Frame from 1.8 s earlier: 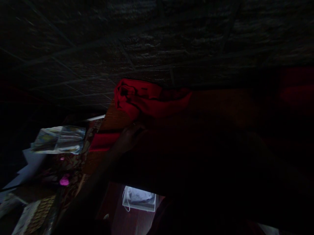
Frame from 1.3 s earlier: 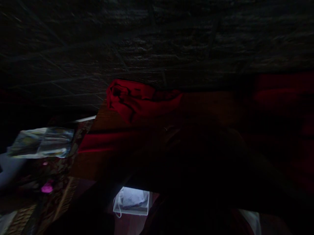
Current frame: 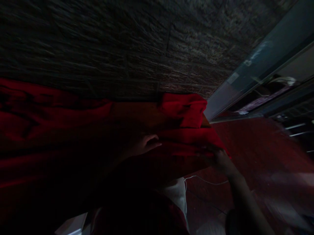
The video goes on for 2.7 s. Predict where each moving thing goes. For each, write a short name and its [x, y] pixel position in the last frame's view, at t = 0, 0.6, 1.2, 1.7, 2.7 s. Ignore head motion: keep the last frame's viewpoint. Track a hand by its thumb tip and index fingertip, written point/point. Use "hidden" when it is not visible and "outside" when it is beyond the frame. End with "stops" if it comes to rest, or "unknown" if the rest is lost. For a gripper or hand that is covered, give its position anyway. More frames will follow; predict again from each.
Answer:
long red cloth strip: [128, 148] [130, 146] [132, 146] [135, 143] [138, 144]
left hand: [160, 144]/[158, 141] [159, 138]/[157, 139] [159, 137]/[157, 139] [159, 137]/[156, 139] [152, 135]/[150, 136]
right hand: [199, 153]/[200, 149] [205, 135]/[205, 136] [222, 134]/[218, 132] [237, 125]/[232, 130] [212, 124]/[211, 125]

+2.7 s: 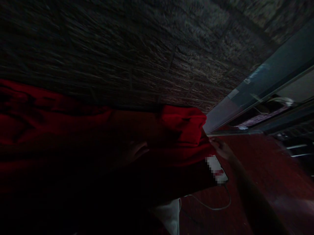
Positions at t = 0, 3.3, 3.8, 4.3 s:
long red cloth strip: [132, 155] [111, 171] [108, 159] [114, 162]
left hand: [148, 149]/[146, 149] outside [73, 155]/[75, 154] [87, 153]/[89, 153]

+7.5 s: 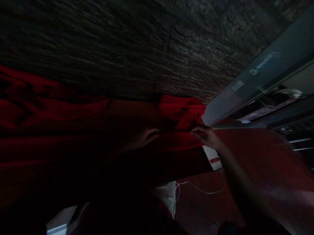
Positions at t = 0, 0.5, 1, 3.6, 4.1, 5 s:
long red cloth strip: [123, 142] [124, 142] [126, 143] [118, 148] [110, 148] [110, 145]
left hand: [159, 135]/[160, 132] [162, 132]/[164, 133] [153, 139]/[149, 136] outside [82, 157]/[97, 142] [128, 144]/[137, 129]
right hand: [192, 133]/[191, 132] [192, 131]/[189, 128] [163, 133]/[167, 135] unknown

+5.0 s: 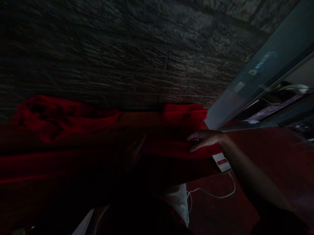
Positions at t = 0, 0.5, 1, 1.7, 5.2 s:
long red cloth strip: [125, 151] [131, 154] [148, 151] [153, 152] [102, 160]
left hand: [140, 150]/[146, 136] [153, 156]/[154, 140] [176, 144]/[174, 143] [170, 144]/[167, 145] unknown
right hand: [189, 150]/[189, 148] [221, 142]/[217, 140] [217, 142]/[215, 141] [224, 136]/[225, 139] [162, 150]/[165, 148]

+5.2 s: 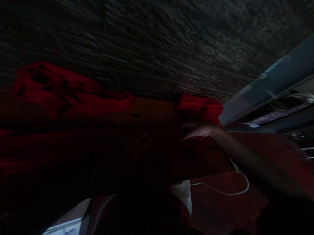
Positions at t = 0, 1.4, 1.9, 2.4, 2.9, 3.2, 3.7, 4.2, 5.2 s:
long red cloth strip: [115, 144] [121, 144] [121, 145] [122, 145] [123, 145] [125, 145] [127, 145] [126, 145] [118, 144]
right hand: [181, 141]/[183, 139] [183, 141]/[184, 134] [190, 146]/[187, 144] [190, 154]/[190, 148] [188, 150]/[186, 151] [189, 159]/[184, 157] [192, 158]/[190, 154] [185, 156]/[181, 150] [185, 171]/[184, 168]

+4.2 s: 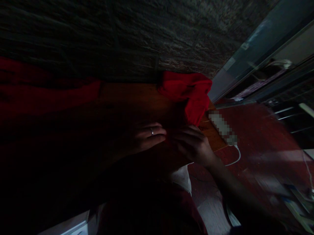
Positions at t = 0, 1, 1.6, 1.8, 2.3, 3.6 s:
long red cloth strip: [96, 148] [82, 149] [90, 154] [91, 152] [91, 153] [86, 151]
left hand: [162, 140]/[167, 141] [149, 165]/[149, 156] [165, 153]/[158, 154] [164, 152]/[157, 154] [170, 157]/[164, 155] [162, 143]/[164, 143]
right hand: [175, 144]/[170, 139] [178, 159]/[176, 157] [184, 154]/[180, 150] [181, 160]/[176, 156] [184, 159]/[180, 156] [177, 151]/[175, 144]

